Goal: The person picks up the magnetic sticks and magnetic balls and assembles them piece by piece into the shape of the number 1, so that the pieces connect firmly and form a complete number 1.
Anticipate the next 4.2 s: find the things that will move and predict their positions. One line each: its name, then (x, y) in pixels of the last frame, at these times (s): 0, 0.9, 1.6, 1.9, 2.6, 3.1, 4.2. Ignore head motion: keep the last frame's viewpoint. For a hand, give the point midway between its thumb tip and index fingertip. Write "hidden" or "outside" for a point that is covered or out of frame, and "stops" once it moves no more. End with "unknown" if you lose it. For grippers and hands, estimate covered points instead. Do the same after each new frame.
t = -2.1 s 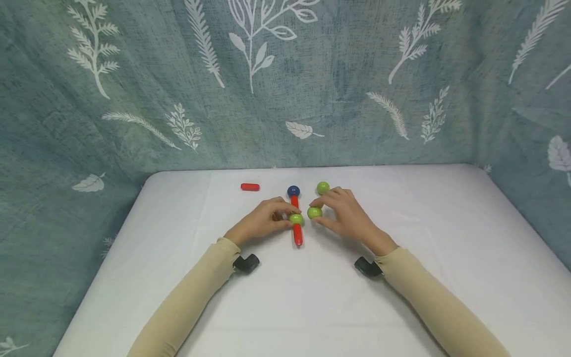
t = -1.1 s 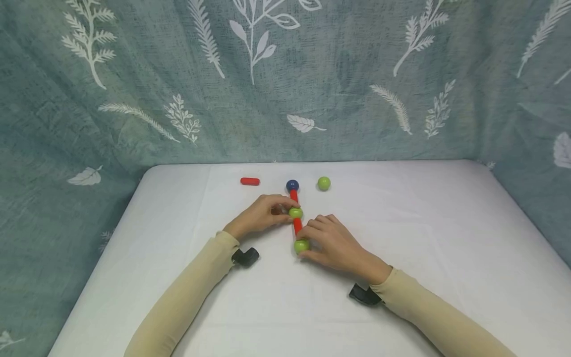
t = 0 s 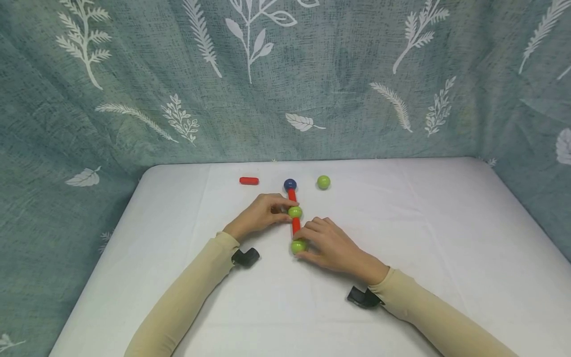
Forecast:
left hand: (301, 213) (302, 213) (302, 212) (302, 213) (302, 212) (292, 201) (261, 180)

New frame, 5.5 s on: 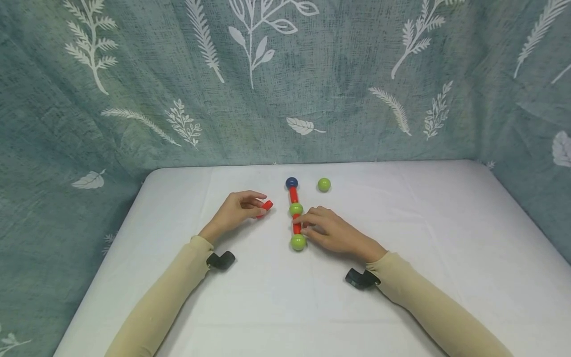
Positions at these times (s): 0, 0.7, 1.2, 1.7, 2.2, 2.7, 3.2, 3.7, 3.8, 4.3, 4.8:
red magnetic stick: (265, 208) (258, 186) (259, 188) (265, 195) (276, 226) (285, 248) (291, 256) (297, 262) stops
left hand: (273, 203) (266, 186) (268, 187) (273, 197) (284, 225) (292, 246) (297, 257) (305, 265) (306, 265) stops
right hand: (304, 226) (302, 226) (302, 226) (302, 225) (302, 226) (303, 227) (303, 226) (303, 226) (303, 226) (303, 226) (306, 210)

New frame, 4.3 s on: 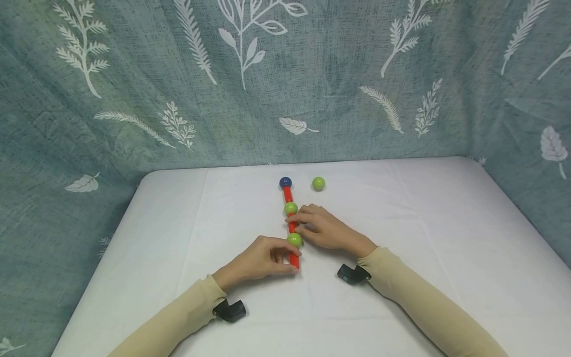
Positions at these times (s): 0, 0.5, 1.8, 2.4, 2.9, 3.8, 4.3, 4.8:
green magnetic ball: (294, 240) (294, 240) (294, 240) (294, 240) (294, 240) (292, 235) (291, 231) (292, 226)
red magnetic stick: (294, 259) (294, 260) (294, 259) (293, 257) (292, 256) (291, 252) (291, 247) (292, 243)
green magnetic ball: (318, 183) (318, 183) (318, 183) (318, 183) (318, 183) (318, 184) (317, 191) (316, 214)
green magnetic ball: (290, 208) (290, 208) (288, 207) (288, 207) (288, 207) (288, 205) (287, 201) (288, 197)
red magnetic stick: (292, 225) (291, 223) (291, 223) (291, 223) (291, 223) (290, 219) (289, 215) (290, 211)
left hand: (305, 261) (304, 261) (305, 260) (304, 259) (303, 258) (302, 252) (301, 247) (302, 237)
right hand: (297, 225) (300, 209) (295, 206) (295, 205) (295, 204) (322, 183) (322, 191) (321, 213)

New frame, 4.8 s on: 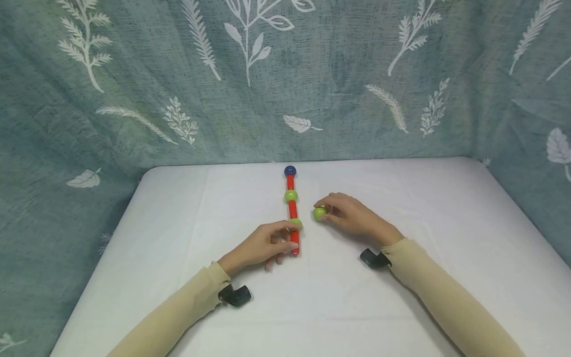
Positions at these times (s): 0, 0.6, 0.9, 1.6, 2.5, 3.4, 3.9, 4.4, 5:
green magnetic ball: (319, 213) (317, 237) (315, 245) (309, 259) (298, 263) stops
left hand: (305, 237) (296, 215) (299, 216) (300, 221) stops
right hand: (324, 212) (322, 236) (318, 244) (312, 259) (302, 262) stops

